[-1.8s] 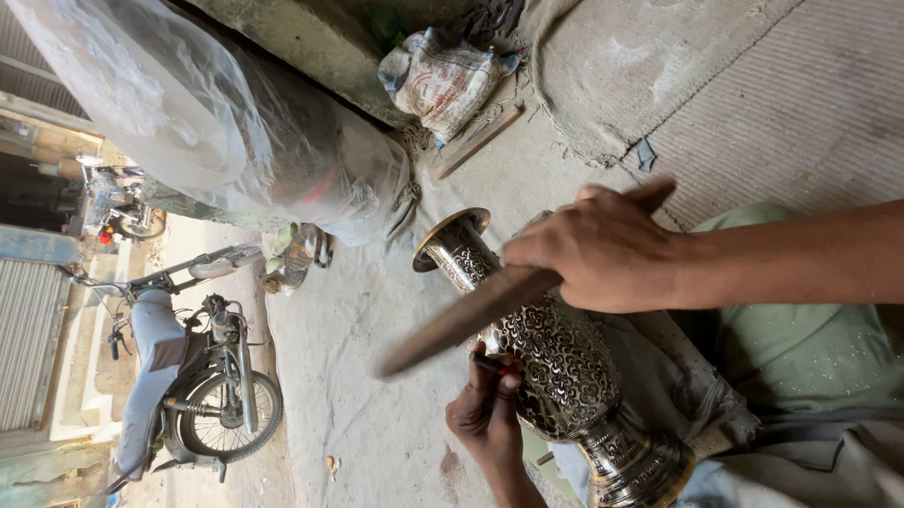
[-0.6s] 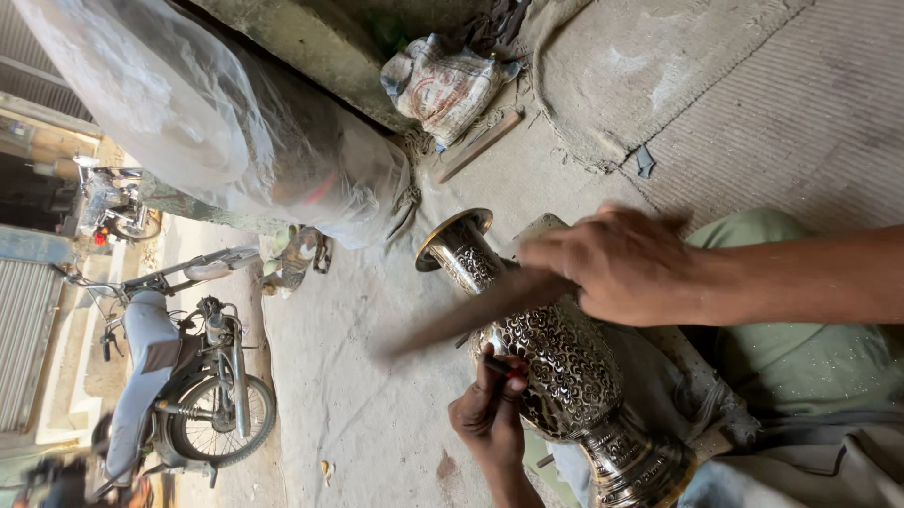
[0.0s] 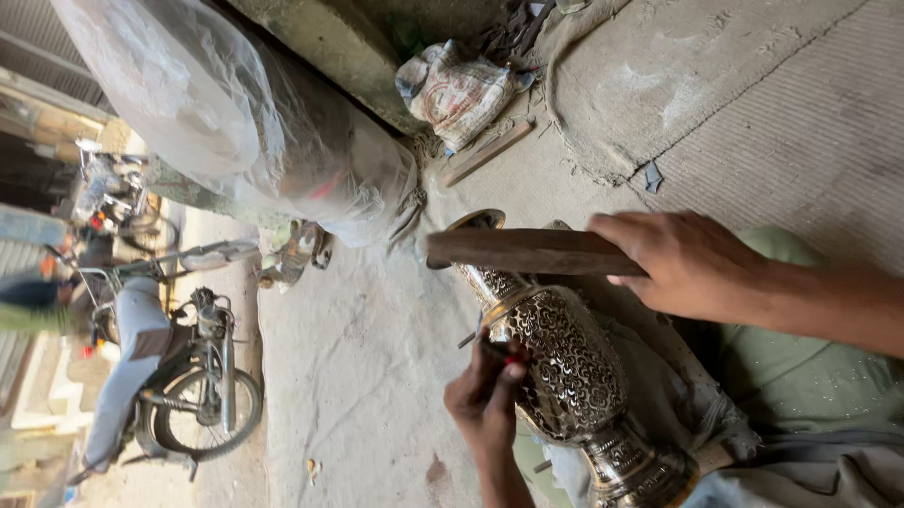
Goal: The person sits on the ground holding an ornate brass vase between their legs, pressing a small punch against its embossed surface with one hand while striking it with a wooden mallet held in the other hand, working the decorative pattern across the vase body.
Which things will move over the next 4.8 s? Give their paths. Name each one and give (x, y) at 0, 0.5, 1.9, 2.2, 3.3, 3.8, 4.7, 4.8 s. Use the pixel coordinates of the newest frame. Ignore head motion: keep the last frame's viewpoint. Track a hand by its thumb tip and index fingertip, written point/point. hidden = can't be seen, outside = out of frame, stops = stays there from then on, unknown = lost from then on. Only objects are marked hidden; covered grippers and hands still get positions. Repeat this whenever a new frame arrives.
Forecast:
long wooden mallet stick: (579, 253) (593, 263) (602, 286) (594, 253) (591, 242) (597, 293) (636, 312) (637, 283)
small metal punch with red band: (504, 356) (521, 354) (527, 349) (526, 347) (525, 344) (528, 354) (538, 345) (536, 334)
left hand: (519, 362)/(493, 330) (529, 366)/(518, 331) (532, 360)/(528, 338) (533, 357)/(528, 333) (532, 357)/(524, 322) (530, 358)/(527, 329) (532, 357)/(544, 315) (538, 353)/(540, 310)
right hand: (623, 279)/(602, 246) (594, 294)/(584, 279) (639, 274)/(600, 268) (631, 286)/(598, 253) (623, 281)/(611, 260) (644, 282)/(606, 267) (683, 329)/(658, 296) (695, 314)/(674, 276)

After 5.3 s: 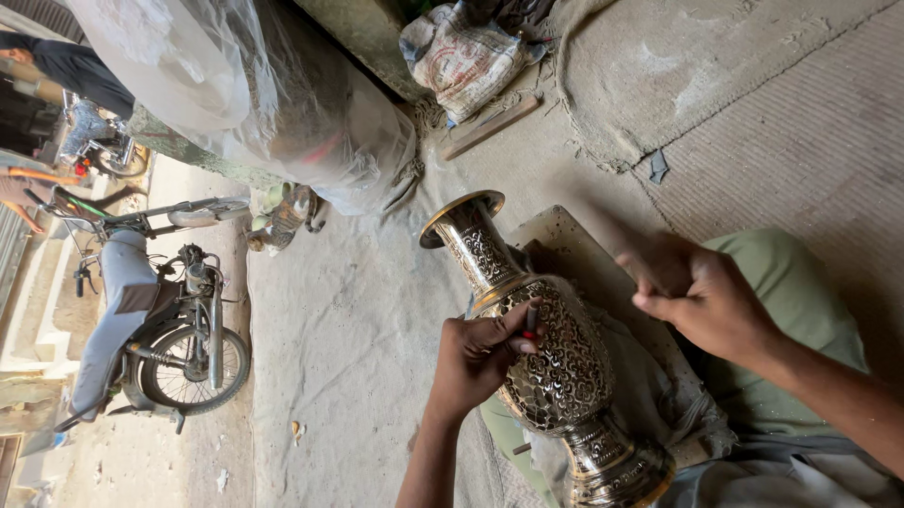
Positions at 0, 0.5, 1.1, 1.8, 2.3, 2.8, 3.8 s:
long wooden mallet stick: (633, 251) (618, 289) (615, 277) (607, 301) (600, 257) (527, 249) (536, 266)
small metal punch with red band: (530, 325) (532, 324) (531, 325) (520, 336) (486, 339) (487, 338) (484, 349)
left hand: (528, 341)/(536, 302) (527, 334)/(539, 313) (531, 340)/(539, 313) (518, 344)/(523, 306) (503, 349)/(466, 323) (497, 355)/(465, 326) (498, 352)/(465, 331)
right hand: (630, 297)/(643, 291) (650, 297)/(629, 273) (631, 300)/(632, 275) (655, 325)/(636, 292) (629, 241)/(579, 232) (522, 232)/(505, 242) (542, 247)/(536, 267)

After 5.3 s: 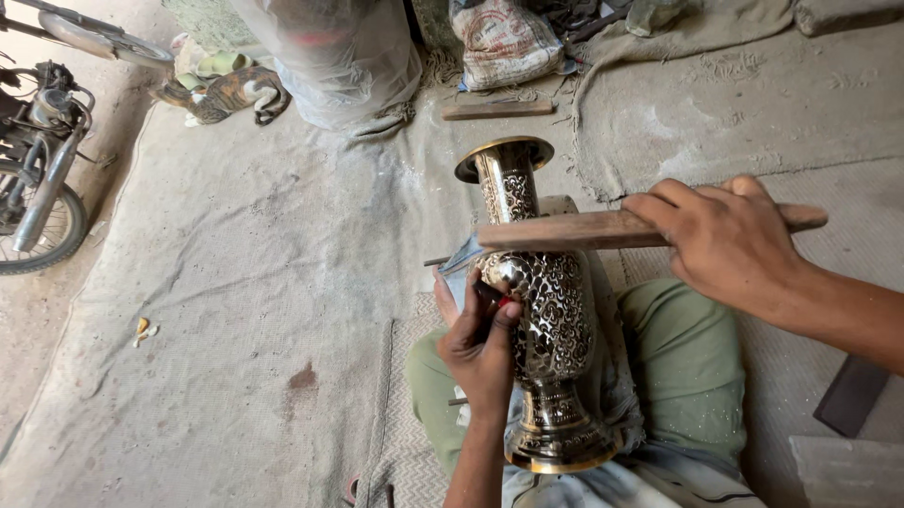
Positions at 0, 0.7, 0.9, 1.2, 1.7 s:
long wooden mallet stick: (650, 227) (536, 208) (550, 170) (499, 189) (539, 197)
left hand: (516, 301)/(481, 266) (511, 305)/(492, 277) (504, 301)/(475, 269) (499, 301)/(472, 270) (492, 304)/(464, 270)
right hand: (684, 241)/(634, 198) (599, 212)/(550, 200) (576, 175)/(524, 161) (554, 203)/(516, 178) (561, 195)/(512, 191)

